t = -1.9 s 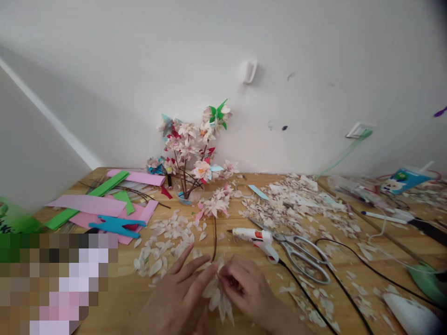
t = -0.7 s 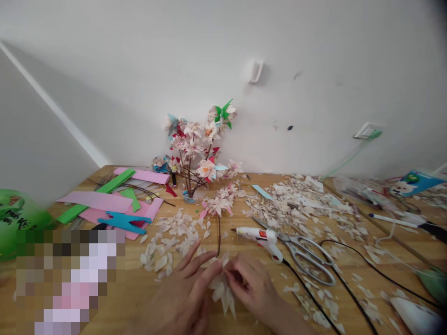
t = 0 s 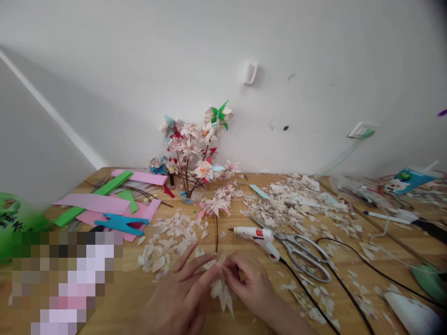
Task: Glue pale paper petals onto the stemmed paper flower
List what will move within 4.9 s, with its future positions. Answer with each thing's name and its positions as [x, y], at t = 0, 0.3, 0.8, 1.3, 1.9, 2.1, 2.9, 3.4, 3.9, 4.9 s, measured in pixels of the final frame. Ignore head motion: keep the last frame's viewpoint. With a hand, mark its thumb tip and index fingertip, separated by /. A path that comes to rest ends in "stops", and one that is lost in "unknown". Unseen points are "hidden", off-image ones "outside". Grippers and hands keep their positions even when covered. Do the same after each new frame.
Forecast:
pale paper flower with pink center: [221, 286] [221, 283] [226, 278] [226, 282] [226, 289] [223, 290] [212, 308] [214, 290] stops
left hand: [191, 299]/[224, 268] [192, 279]/[189, 235] [190, 281]/[203, 233] [187, 266]/[206, 240] [200, 292]/[208, 252] [176, 243]/[184, 231] [211, 291]/[209, 257] [202, 287]/[206, 256] [203, 285]/[205, 248] [174, 269]/[194, 247]

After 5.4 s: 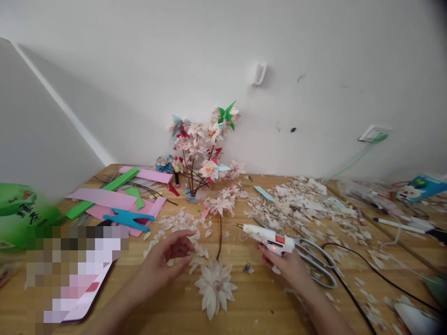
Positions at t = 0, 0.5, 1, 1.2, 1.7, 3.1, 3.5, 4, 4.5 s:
white hot glue gun: [271, 239] [260, 263] [256, 270] [255, 271] [255, 271] [255, 274] stops
pale paper petal: [196, 251] [202, 253] [205, 255] [205, 256] [205, 258] [205, 262] stops
left hand: [192, 258]/[196, 236] [197, 253]/[192, 224] [201, 256]/[190, 225] [200, 257]/[190, 225] [202, 259]/[193, 228] [205, 260]/[196, 232] stops
right hand: [259, 246]/[258, 249] [249, 272]/[249, 272] [245, 275]/[254, 282] [242, 277]/[253, 283] [241, 276]/[253, 282] [242, 278]/[258, 285] stops

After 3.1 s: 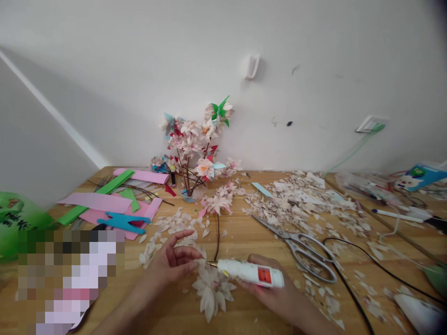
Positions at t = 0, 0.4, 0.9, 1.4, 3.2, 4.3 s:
pale paper flower with pink center: [214, 291] [214, 291] [214, 291] [214, 291] [234, 273] [234, 294]
white hot glue gun: [252, 274] [252, 276] [254, 274] [252, 274] [263, 240] [263, 240]
pale paper petal: [201, 263] [202, 265] [201, 264] [201, 264] [190, 245] [217, 282]
left hand: [201, 262]/[191, 233] [200, 263]/[192, 234] [199, 262]/[192, 234] [199, 263]/[192, 234] [183, 245]/[178, 224] [212, 285]/[204, 250]
right hand: [240, 278]/[256, 285] [238, 280]/[256, 286] [240, 277]/[257, 284] [240, 278]/[255, 285] [231, 256]/[232, 265] [226, 277]/[229, 270]

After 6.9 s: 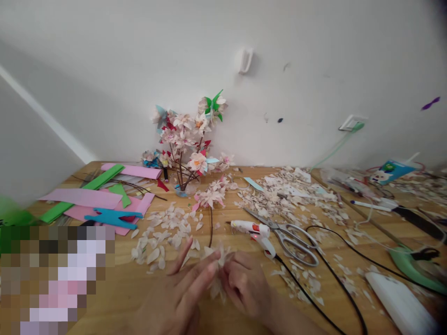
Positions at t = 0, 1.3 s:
left hand: [187, 290]/[214, 269] [189, 293]/[203, 254]

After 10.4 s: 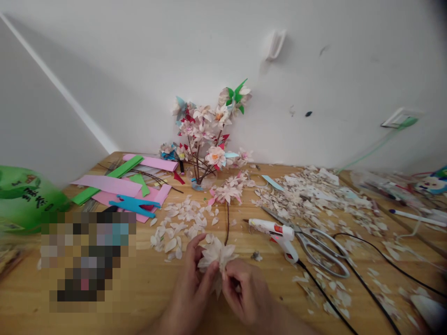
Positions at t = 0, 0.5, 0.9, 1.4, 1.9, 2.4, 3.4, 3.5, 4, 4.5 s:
pale paper flower with pink center: [217, 260] [218, 259] [217, 259] [218, 258] [218, 259] [214, 256] [215, 282] [217, 284] [216, 281] [213, 276]
left hand: [212, 259]/[203, 237] [212, 258]/[201, 236] [210, 259]/[200, 238] [206, 255]/[198, 236] [207, 256]/[199, 237] [205, 250]/[197, 235] [205, 254]/[200, 239] [207, 254]/[201, 241] [203, 254]/[199, 238] [202, 257]/[197, 238]
right hand: [229, 277]/[224, 283] [229, 278]/[225, 290] [228, 275]/[224, 286] [229, 269]/[227, 278] [225, 269]/[225, 274] [236, 258]/[236, 256] [238, 250]/[243, 269] [239, 247]/[244, 268] [225, 262]/[230, 266] [223, 266]/[226, 263]

